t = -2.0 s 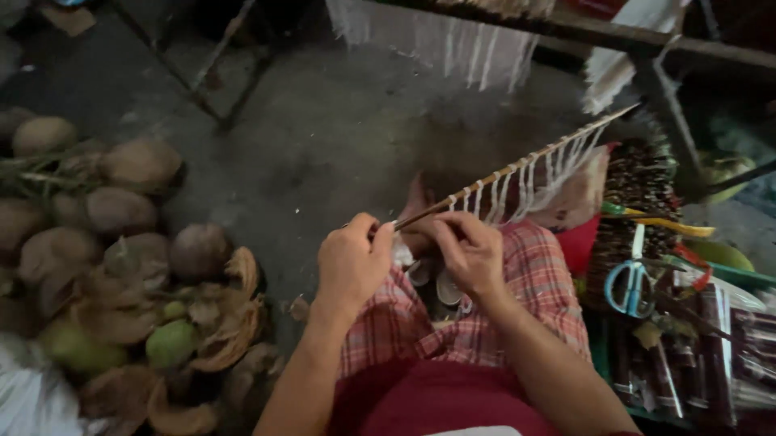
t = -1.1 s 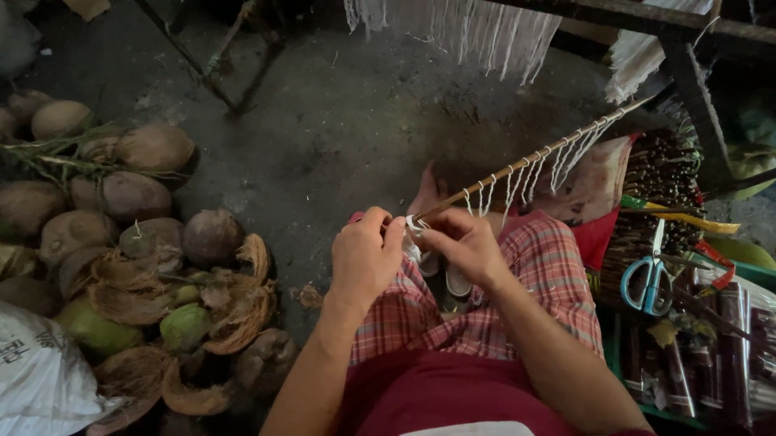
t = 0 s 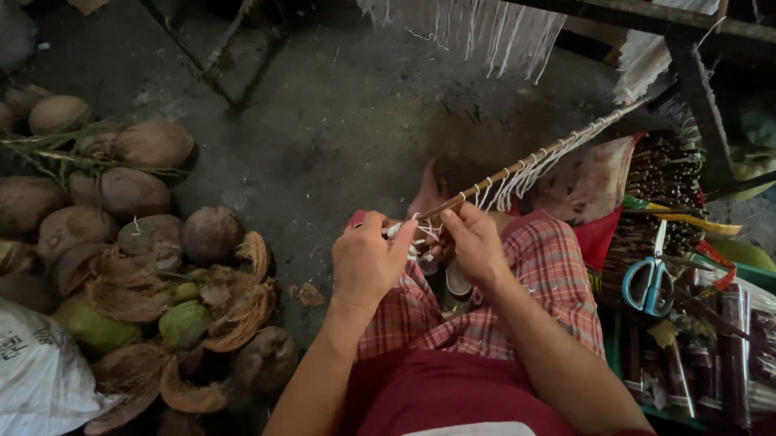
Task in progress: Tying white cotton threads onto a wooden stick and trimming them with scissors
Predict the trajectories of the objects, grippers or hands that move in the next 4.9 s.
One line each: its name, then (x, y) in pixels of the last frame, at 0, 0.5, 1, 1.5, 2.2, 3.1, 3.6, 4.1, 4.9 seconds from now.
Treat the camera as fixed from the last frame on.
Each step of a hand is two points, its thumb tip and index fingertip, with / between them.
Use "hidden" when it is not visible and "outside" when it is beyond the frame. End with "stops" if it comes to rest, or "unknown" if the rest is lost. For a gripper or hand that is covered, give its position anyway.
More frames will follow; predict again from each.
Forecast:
wooden stick with spaced white threads: (521, 165) (520, 161) (519, 150) (517, 147) (520, 155) (510, 148) stops
left hand: (418, 227)/(387, 228) (414, 225)/(388, 225) (408, 223)/(388, 224) (402, 223)/(383, 225) (419, 230)/(382, 236) (400, 226)/(385, 215) stops
right hand: (442, 212)/(436, 220) (411, 240)/(418, 234) (439, 220)/(428, 227) (428, 233)/(427, 236) (431, 217)/(428, 226) (432, 225)/(432, 234) (423, 229)/(423, 242) (423, 233)/(426, 245) (444, 214)/(442, 217)

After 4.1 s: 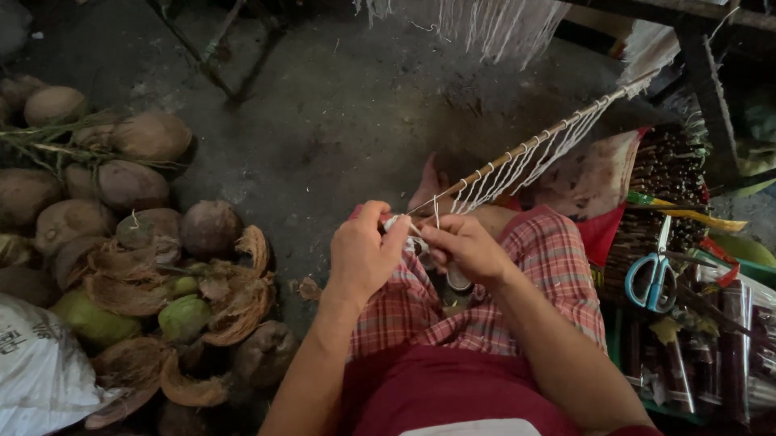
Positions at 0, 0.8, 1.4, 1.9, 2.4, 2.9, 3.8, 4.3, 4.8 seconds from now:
wooden stick with spaced white threads: (517, 150) (514, 146) (525, 156) (529, 148) (534, 148) (520, 150) (508, 149) (509, 128) (531, 105)
small bunch of white threads: (405, 234) (403, 236) (406, 237) (400, 235) (401, 237) (393, 235) (393, 237) (394, 233) (390, 240)
left hand: (407, 223)/(392, 213) (402, 222)/(388, 214) (412, 224)/(393, 226) (415, 221)/(380, 238) (413, 218)/(378, 236) (413, 224)/(372, 234) (397, 226)/(373, 234) (390, 212)/(362, 223) (401, 185)/(359, 198)
right hand: (424, 227)/(427, 240) (446, 209)/(444, 212) (420, 231)/(417, 231) (417, 232)/(413, 234) (417, 239)/(416, 242) (416, 232)/(413, 238) (446, 209)/(443, 214) (432, 223)/(430, 230) (429, 252)/(441, 247)

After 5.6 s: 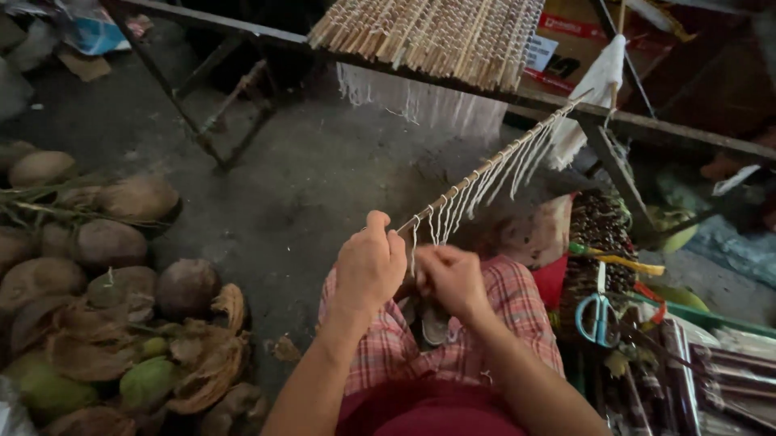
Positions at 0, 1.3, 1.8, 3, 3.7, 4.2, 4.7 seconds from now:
wooden stick with spaced white threads: (487, 166) (558, 140) outside (528, 39) (524, 52) stops
left hand: (394, 236)/(389, 228) (447, 256)/(443, 259) (426, 270)/(426, 277) (428, 283)/(425, 289) stops
right hand: (413, 256)/(412, 262) (509, 190)/(507, 212) (659, 21)/(639, 9) (536, 69)/(541, 75) (520, 67)/(530, 69) (529, 90)/(540, 81) (583, 243)/(588, 242)

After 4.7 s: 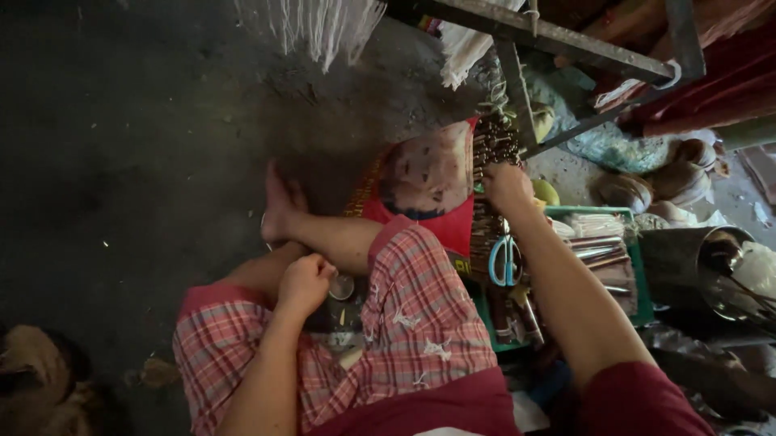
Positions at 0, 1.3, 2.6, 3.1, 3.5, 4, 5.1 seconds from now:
long thin wooden stick: hidden (695, 247) outside outside (412, 101) (416, 231) (382, 336)
small bunch of white threads: hidden hidden hidden hidden hidden (283, 265) (250, 353)
left hand: (330, 267)/(328, 272) (323, 271)/(319, 281) (329, 264)/(326, 274) (329, 266)/(325, 276) (322, 261)/(321, 269) (271, 251)/(271, 253) (234, 359)/(255, 386)
right hand: (481, 180)/(484, 177) outside (460, 84)/(454, 79) (437, 82)/(427, 77) (424, 152)/(431, 146) (508, 324)/(500, 313) (488, 354)/(477, 343)

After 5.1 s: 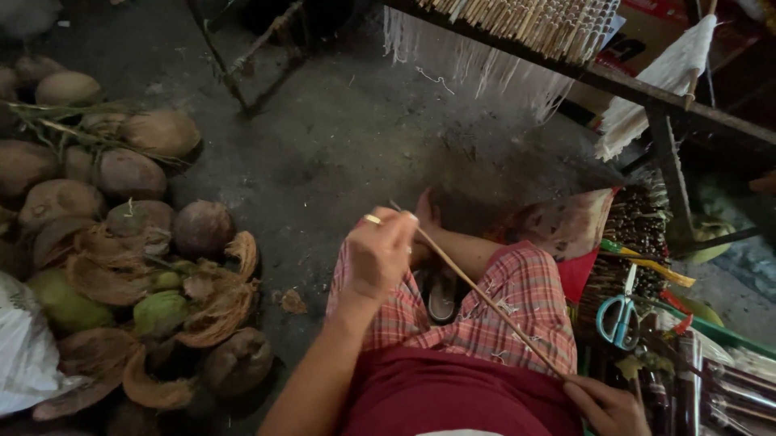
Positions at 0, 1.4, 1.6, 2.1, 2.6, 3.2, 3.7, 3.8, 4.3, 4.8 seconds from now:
long thin wooden stick: (480, 292) (761, 24) (753, 28) (718, 13) (598, 97) (483, 178) (492, 220) (503, 203) (511, 188) (511, 190)
stick with thick white thread fringe: (667, 75) (667, 75) (667, 75) (664, 66) (721, 34) (496, 253) (461, 301) (470, 302) stops
small bunch of white threads: (410, 220) (732, 70) (730, 76) (710, 58) (658, 168) (596, 299) (541, 330) (538, 314) (535, 307) (542, 313)
left hand: (401, 219)/(403, 242) (471, 301)/(454, 312) (470, 300)/(452, 307) (467, 299)/(444, 298) (471, 305)/(454, 315) (401, 225)/(400, 221) (412, 237)/(418, 240) (419, 241)/(424, 242) (440, 263)/(447, 243) (434, 260)/(437, 236)
right hand: (570, 388)/(562, 376) (717, 90)/(721, 99) (708, 94)/(724, 90) (682, 88)/(700, 82) (542, 90)/(563, 69) (475, 280)/(496, 248) (544, 350)/(537, 343) (536, 338)/(530, 330) (533, 330)/(529, 319) (539, 336)/(534, 323)

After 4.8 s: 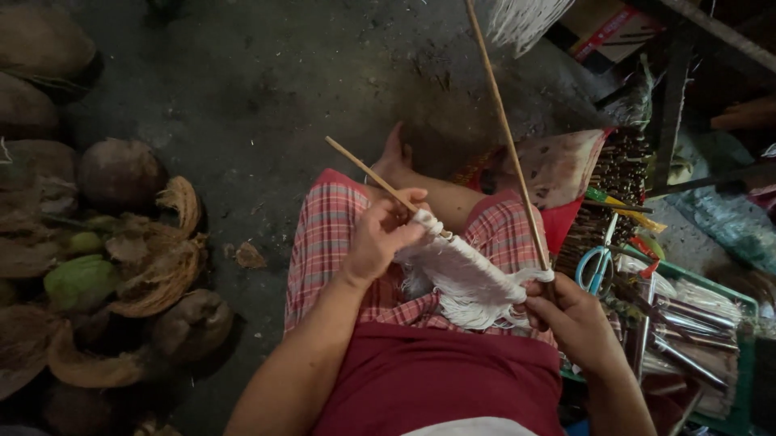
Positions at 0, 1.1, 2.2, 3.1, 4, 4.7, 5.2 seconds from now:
long thin wooden stick: (508, 136) (510, 136) (523, 137) (524, 136) (529, 134) (525, 134) (519, 134)
left hand: (421, 226)/(424, 196) (423, 231)/(418, 199) (409, 211)/(406, 183) (412, 210)/(411, 183) (413, 213)/(416, 200) (429, 234)/(431, 208) (407, 207)/(414, 193)

